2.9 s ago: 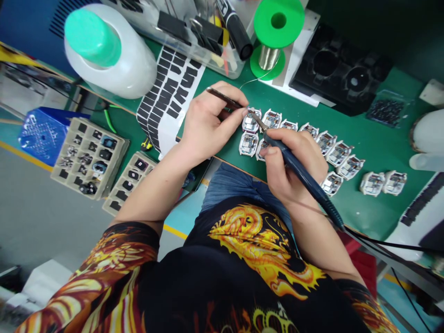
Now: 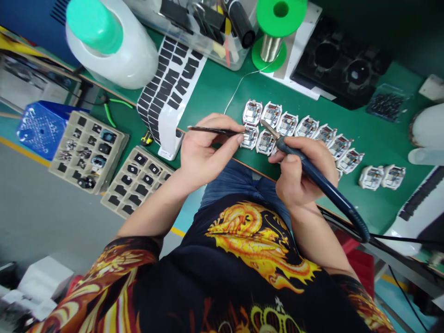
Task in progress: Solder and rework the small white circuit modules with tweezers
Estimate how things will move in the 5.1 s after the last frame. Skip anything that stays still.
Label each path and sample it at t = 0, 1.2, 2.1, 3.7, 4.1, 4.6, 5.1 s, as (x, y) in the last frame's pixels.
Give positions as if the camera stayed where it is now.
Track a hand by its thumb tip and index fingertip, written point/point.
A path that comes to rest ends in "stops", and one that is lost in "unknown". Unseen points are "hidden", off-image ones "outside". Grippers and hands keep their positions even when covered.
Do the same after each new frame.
dark blue soldering iron: (314, 173) (311, 182) (307, 181) (333, 191) (338, 193) (336, 192) (333, 191)
black tweezers: (216, 130) (220, 131) (220, 128) (227, 142) (240, 143) (242, 142) (243, 132)
left hand: (246, 138)/(246, 132) (245, 133)/(244, 130) (243, 130)/(245, 129) (254, 143)/(256, 140) (262, 142)/(264, 139) (262, 140)/(263, 138) (264, 137)/(266, 134)
right hand: (284, 156)/(280, 140) (274, 162)/(269, 151) (271, 158)/(266, 150) (299, 171)/(296, 158) (303, 170)/(299, 157) (300, 168)/(296, 157) (297, 167)/(291, 157)

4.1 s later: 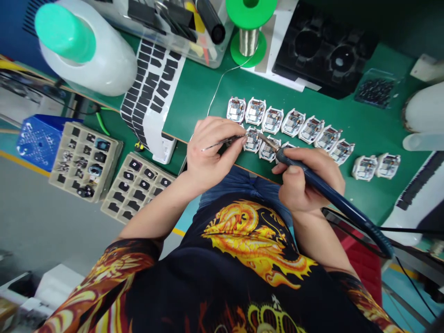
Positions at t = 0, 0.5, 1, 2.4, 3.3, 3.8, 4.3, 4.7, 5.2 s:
dark blue soldering iron: (323, 188) (321, 187) (318, 185) (308, 181) (317, 186) (333, 195) (348, 204) stops
black tweezers: (223, 142) (226, 141) (226, 130) (230, 128) (231, 126) (228, 135) (248, 155) (251, 156) (256, 160)
left hand: (246, 139)/(247, 136) (247, 138)/(248, 135) (248, 134)/(250, 131) (247, 135)/(252, 130) (249, 134)/(253, 131) (256, 140)/(262, 138) (264, 151)/(274, 147) (264, 152)/(273, 148) (264, 154)/(276, 150)
right hand: (288, 165)/(283, 153) (285, 164)/(279, 153) (281, 163)/(276, 153) (274, 160)/(269, 150) (282, 163)/(277, 152) unknown

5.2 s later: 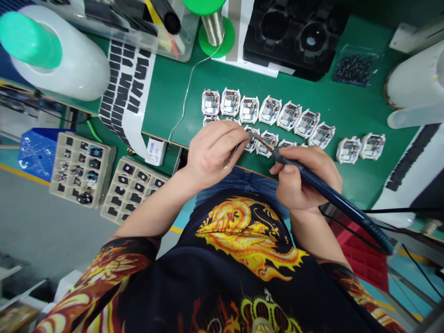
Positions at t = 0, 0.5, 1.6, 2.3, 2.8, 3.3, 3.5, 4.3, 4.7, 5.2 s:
dark blue soldering iron: (321, 186) (316, 185) (301, 187) (318, 189) (336, 202) (334, 207) (332, 206) (322, 201) (319, 198) (318, 200)
black tweezers: (234, 151) (226, 140) (220, 133) (216, 128) (222, 141) (240, 149) (241, 149) (241, 143) stops
left hand: (242, 145)/(253, 139) (239, 138)/(249, 132) (239, 135)/(247, 131) (240, 133)/(243, 130) (250, 142)/(255, 139) (259, 146)/(264, 141) (261, 145)/(265, 141) (259, 143)/(267, 141) stops
right hand: (284, 163)/(277, 152) (279, 161)/(274, 153) (265, 162)/(259, 152) (285, 167)/(279, 157) (297, 177)/(293, 164) (296, 184)/(293, 173) (296, 183)/(291, 172) (288, 175)/(285, 166) (286, 172)/(282, 165) (284, 173)/(282, 164)

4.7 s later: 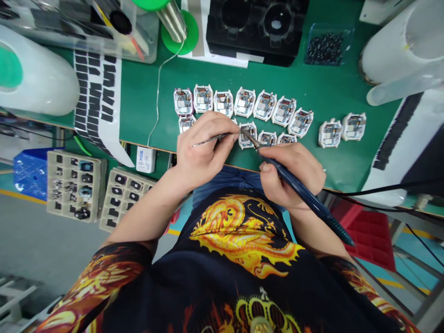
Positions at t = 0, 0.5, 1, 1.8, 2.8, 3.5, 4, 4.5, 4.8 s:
dark blue soldering iron: (297, 186) (296, 188) (296, 187) (301, 186) (302, 187) (299, 186) (307, 190) (339, 201) (337, 200)
black tweezers: (214, 139) (214, 138) (213, 137) (214, 133) (217, 140) (218, 139) (211, 133) (231, 150) (240, 154)
left hand: (235, 136)/(241, 132) (235, 135)/(242, 133) (234, 136)/(240, 131) (236, 136)/(240, 131) (237, 138)/(242, 135) (235, 136)/(241, 132) (237, 135)/(241, 131) (254, 148)/(261, 145) (257, 147)/(267, 144)
right hand: (263, 163)/(258, 156) (262, 164)/(257, 155) (261, 165)/(257, 156) (266, 164)/(259, 156) (267, 164)/(262, 158) (265, 163)/(258, 156) (269, 166)/(263, 159) (299, 178)/(292, 167) (300, 177)/(296, 169)

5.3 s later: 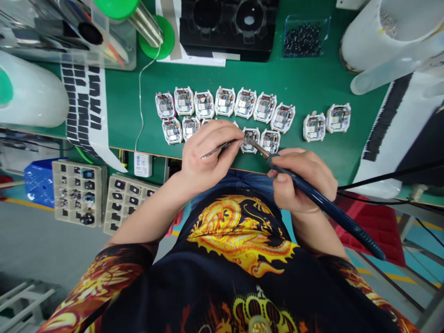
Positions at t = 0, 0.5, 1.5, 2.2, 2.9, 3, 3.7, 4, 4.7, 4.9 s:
dark blue soldering iron: hidden hidden hidden hidden (358, 208) hidden hidden hidden hidden (368, 204)
black tweezers: (221, 148) (225, 152) (221, 141) (219, 137) (226, 140) (239, 145) (244, 146) (245, 141) stops
left hand: (239, 143)/(246, 138) (240, 144)/(250, 141) (241, 139)/(248, 135) (241, 140)/(248, 134) (256, 141)/(260, 138) (262, 144)/(265, 140) (264, 145)/(272, 140) stops
right hand: (275, 174)/(270, 164) (276, 173)/(270, 163) (267, 167)/(264, 159) (272, 172)/(268, 163) (303, 176)/(299, 165) (305, 176)/(300, 166) (304, 176)/(300, 166) (302, 176)/(298, 166) (295, 174)/(292, 165) (295, 174)/(291, 164)

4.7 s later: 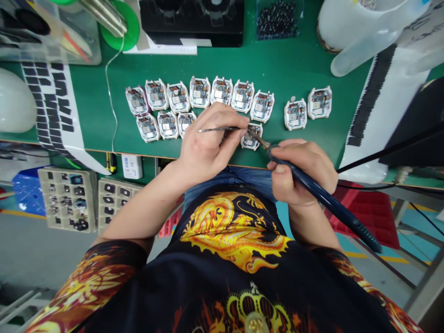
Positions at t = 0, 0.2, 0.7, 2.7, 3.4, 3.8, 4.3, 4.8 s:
dark blue soldering iron: (312, 187) (311, 187) (299, 197) hidden hidden hidden hidden hidden
black tweezers: (222, 129) (221, 129) (222, 128) (218, 185) (222, 188) (251, 192) (282, 198) (285, 131)
left hand: (244, 134)/(251, 128) (244, 134)/(250, 128) (246, 132)/(249, 126) (231, 191)/(234, 190) (227, 190)/(233, 189) (239, 200)/(240, 190) (219, 195)/(218, 180) (221, 174)/(218, 175)
right hand: (274, 164)/(270, 154) (275, 164)/(269, 154) (264, 170)/(260, 160) unknown

